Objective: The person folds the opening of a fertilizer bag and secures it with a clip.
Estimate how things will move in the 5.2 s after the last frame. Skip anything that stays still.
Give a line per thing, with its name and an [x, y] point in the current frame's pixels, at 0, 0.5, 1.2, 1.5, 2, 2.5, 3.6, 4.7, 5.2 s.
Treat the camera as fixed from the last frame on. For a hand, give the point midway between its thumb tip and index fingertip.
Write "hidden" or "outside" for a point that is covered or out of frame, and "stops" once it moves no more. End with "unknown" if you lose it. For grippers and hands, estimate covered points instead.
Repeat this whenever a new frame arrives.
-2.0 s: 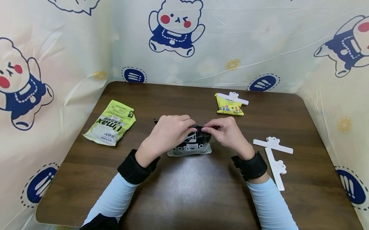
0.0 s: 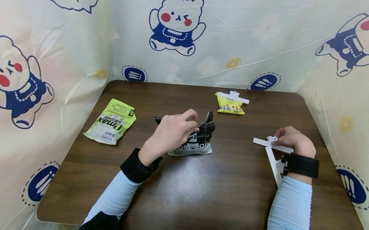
black and white fertilizer bag: [192, 139] [193, 139] [192, 141] [194, 142] [197, 143] [198, 143] [196, 145] [193, 145] [191, 143]
white sealing clip: [273, 144] [253, 133] [214, 137] [214, 137] [221, 139] [233, 127] [222, 133] [208, 135] [208, 133]
left hand: [192, 130] [192, 129] [194, 128] [196, 132] [197, 133] [198, 133] [198, 134] [192, 122] [179, 130]
right hand: [268, 143] [245, 126] [201, 130] [201, 132] [209, 133] [229, 128] [220, 132] [204, 133] [205, 131]

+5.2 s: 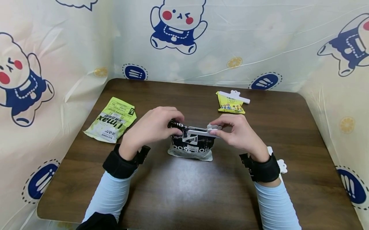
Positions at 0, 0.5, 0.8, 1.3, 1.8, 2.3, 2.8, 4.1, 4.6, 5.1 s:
right hand: [205, 130] [204, 130] [203, 129] [203, 127] [201, 128] [200, 129] [198, 128] [201, 134] [201, 135] [199, 129]

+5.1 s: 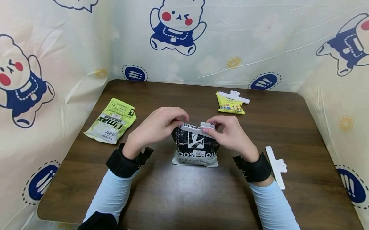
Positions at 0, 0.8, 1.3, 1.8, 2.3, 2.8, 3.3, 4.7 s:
black and white fertilizer bag: [195, 146] [195, 145] [196, 143] [196, 141] [200, 138] [200, 138] [200, 137] [196, 122]
white sealing clip: [204, 130] [203, 129] [203, 125] [207, 122] [203, 120] [204, 121] [204, 123] [199, 109]
right hand: [199, 129] [200, 132] [201, 129] [201, 124] [202, 121] [203, 120] [206, 124] [205, 141]

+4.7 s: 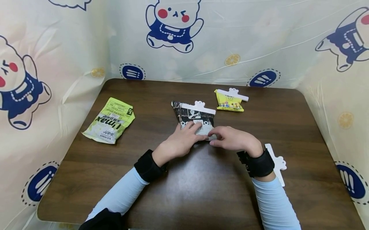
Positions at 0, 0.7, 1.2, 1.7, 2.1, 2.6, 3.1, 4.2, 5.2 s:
black and white fertilizer bag: [195, 121] [195, 117] [195, 113] [195, 111] [195, 107] hidden hidden [197, 100] [197, 100]
white sealing clip: [198, 107] [199, 104] [199, 100] [200, 98] [199, 94] hidden hidden [199, 88] [199, 88]
left hand: [195, 139] [197, 143] [196, 139] [195, 134] [195, 129] unknown
right hand: [204, 139] [207, 133] [210, 132] [211, 136] unknown

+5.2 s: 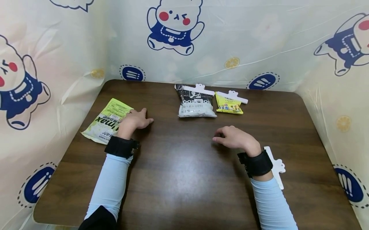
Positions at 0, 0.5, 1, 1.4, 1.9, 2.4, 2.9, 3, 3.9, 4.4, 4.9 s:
green Umax fertilizer bag: [110, 121] [119, 120] [130, 120] [132, 118] [132, 118] [140, 123] [156, 132] [156, 133] [162, 136] [169, 141] [178, 146]
left hand: [142, 114] [153, 117] [161, 120] [141, 115] [137, 116] [144, 120] [150, 121] [150, 122] [149, 127] [157, 134] [162, 146]

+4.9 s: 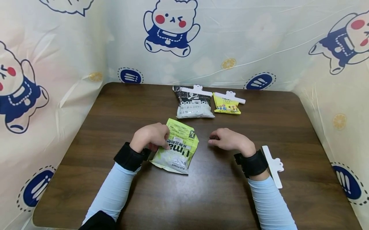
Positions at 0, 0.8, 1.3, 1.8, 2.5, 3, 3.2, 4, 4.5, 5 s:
green Umax fertilizer bag: [176, 146] [194, 156] [194, 156] [194, 157] [192, 151] [192, 140] [193, 141] [195, 142] [195, 146] [194, 147]
left hand: [160, 147] [178, 159] [189, 133] [186, 136] [183, 129] [182, 128] [183, 129] [191, 141] [189, 147] [188, 144]
right hand: [204, 141] [203, 146] [203, 142] [202, 141] [201, 137] [199, 130] [199, 129] [196, 131] [192, 131] [202, 142]

